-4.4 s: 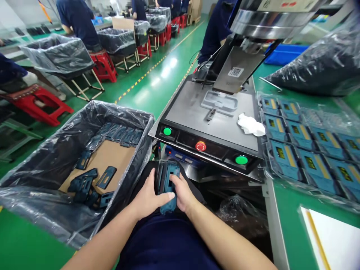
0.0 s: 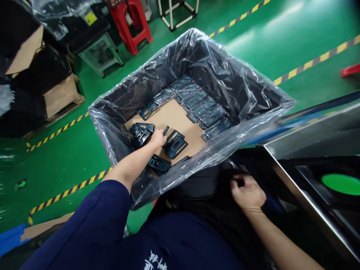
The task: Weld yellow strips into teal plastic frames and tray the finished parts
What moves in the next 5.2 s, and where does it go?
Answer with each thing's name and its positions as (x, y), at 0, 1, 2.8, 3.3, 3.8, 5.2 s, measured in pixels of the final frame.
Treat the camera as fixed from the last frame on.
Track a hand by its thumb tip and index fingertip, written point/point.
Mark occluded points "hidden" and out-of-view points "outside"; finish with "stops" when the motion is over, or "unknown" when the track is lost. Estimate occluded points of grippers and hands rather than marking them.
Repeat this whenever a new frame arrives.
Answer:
stack of teal plastic frames: (175, 144) (181, 148) (179, 149) (175, 146) (168, 145) (146, 139)
left hand: (168, 137)/(165, 135) (179, 144)/(174, 141) (176, 150)/(175, 146) (176, 148)/(174, 142) (171, 145)/(167, 141) (144, 143)/(143, 134)

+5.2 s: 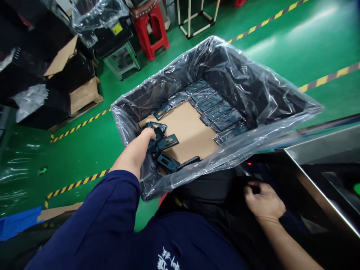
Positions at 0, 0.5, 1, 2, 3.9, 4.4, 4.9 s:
stack of teal plastic frames: (159, 138) (170, 137) (170, 138) (185, 157) hidden hidden hidden
left hand: (157, 141)/(156, 133) (171, 137)/(170, 131) (172, 146)/(174, 133) (186, 161)/(188, 158) unknown

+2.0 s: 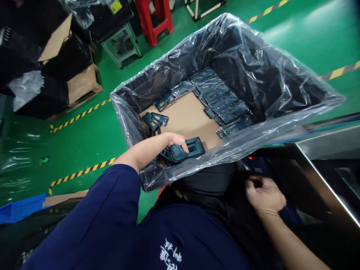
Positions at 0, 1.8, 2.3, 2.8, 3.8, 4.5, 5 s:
stack of teal plastic frames: (187, 149) hidden hidden hidden (199, 134) (208, 170) (226, 246)
right hand: (248, 180)/(249, 177) (251, 181)/(250, 178) (250, 180)/(250, 178) (250, 180)/(249, 178) (251, 180)/(250, 178) (257, 177)/(252, 172) (260, 238)/(234, 206)

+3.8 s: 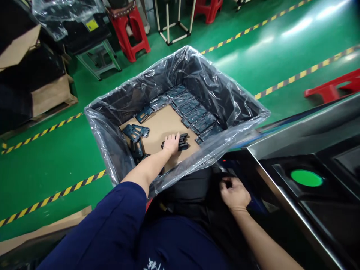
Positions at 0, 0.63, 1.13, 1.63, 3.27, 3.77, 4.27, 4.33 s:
stack of teal plastic frames: (178, 143) (187, 177) (206, 252) (208, 244) (210, 253) (210, 254) (206, 239) (208, 232)
right hand: (223, 181)/(223, 179) (226, 179)/(222, 174) (227, 236)/(208, 210) (226, 237)/(218, 209) (219, 227)/(218, 210) (227, 228)/(211, 207) (243, 231)/(222, 195) (233, 247)/(227, 197)

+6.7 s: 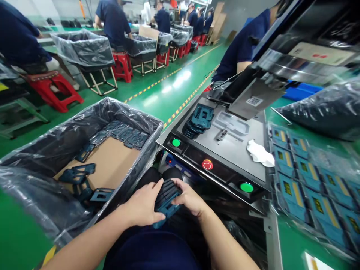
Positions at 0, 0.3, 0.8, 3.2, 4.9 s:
stack of teal plastic frames: (167, 200) (169, 180) (214, 111) hidden hidden
left hand: (162, 216)/(163, 180) (175, 190)/(170, 167) (223, 101)/(219, 104) (102, 208)/(113, 191) (81, 176)/(83, 172)
right hand: (171, 204)/(167, 183) (185, 181)/(189, 160) (237, 98)/(221, 99) (163, 178)/(164, 176) (162, 176)/(164, 175)

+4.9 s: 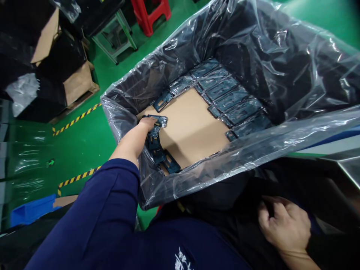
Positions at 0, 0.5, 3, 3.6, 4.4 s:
small bunch of teal plastic frames: (157, 121) (158, 123) (178, 122) (182, 120) (177, 120)
left hand: (154, 127)/(156, 123) (155, 124)/(156, 119) (173, 128)/(172, 119) (179, 129)/(176, 117) (169, 114)/(173, 105)

